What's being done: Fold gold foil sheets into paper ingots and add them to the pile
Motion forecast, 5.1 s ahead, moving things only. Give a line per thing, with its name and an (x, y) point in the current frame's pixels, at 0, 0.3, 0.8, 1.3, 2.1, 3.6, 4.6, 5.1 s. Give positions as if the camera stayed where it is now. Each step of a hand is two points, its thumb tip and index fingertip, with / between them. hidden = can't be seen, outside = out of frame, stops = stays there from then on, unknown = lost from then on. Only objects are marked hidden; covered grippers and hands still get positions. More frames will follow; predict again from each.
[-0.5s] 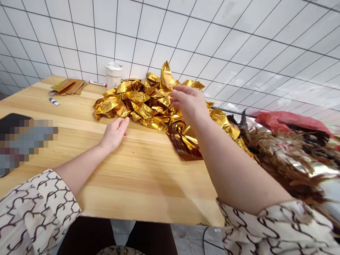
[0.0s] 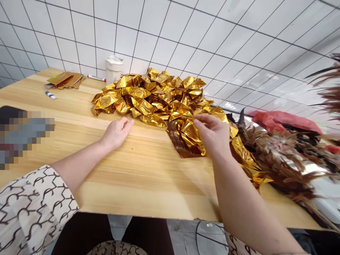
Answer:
gold foil sheet with pale backing: (191, 135) (191, 135) (198, 131) (201, 132) hidden (148, 133) (145, 155) (157, 126)
left hand: (133, 120)/(128, 130) (131, 124)/(127, 129) (132, 127)/(127, 130) (131, 126)/(127, 130) (131, 125)/(127, 129) (139, 131)/(138, 124) (137, 141)/(142, 132) (146, 137)/(141, 129)
right hand: (191, 120)/(189, 118) (190, 136)/(189, 132) (189, 138)/(187, 133) (180, 140)/(183, 144) unknown

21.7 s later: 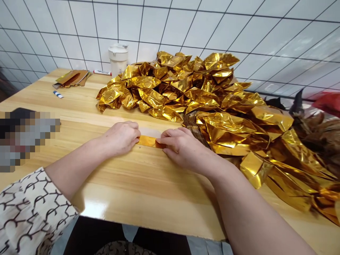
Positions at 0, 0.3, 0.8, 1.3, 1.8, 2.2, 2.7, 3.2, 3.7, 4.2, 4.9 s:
left hand: (136, 138)/(136, 140) (145, 149)/(146, 144) (148, 154)/(149, 146) (146, 155)/(150, 145) (146, 155)/(151, 143) (147, 158)/(153, 144) (148, 159)/(153, 145) (148, 159)/(153, 145) (132, 136)/(137, 137) (131, 138)/(131, 137) (133, 141)/(132, 135)
right hand: (164, 146)/(156, 149) (170, 145)/(159, 148) (169, 144)/(158, 149) (167, 141)/(156, 144) (159, 135)/(161, 139) (158, 136)/(160, 137) (157, 134)/(158, 132) (153, 135)/(154, 133) (157, 133)/(155, 136) (153, 139)/(152, 140) (149, 145)/(149, 147)

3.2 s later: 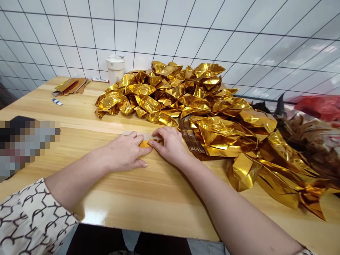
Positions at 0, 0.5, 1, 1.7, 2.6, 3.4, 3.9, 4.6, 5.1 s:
left hand: (146, 164)/(150, 149) (130, 141)/(135, 142) (129, 143)/(129, 142) (131, 146)/(129, 140) (129, 137)/(130, 138) (128, 135)/(129, 131) (128, 136)/(130, 135) (139, 147)/(138, 145) (134, 148)/(129, 147)
right hand: (150, 140)/(151, 138) (154, 138)/(152, 140) (150, 143)/(149, 145) (146, 149)/(147, 151) (150, 140)/(148, 141) (149, 139)/(150, 134) (149, 139)/(149, 138) (146, 145)/(141, 142) (149, 148)/(148, 146)

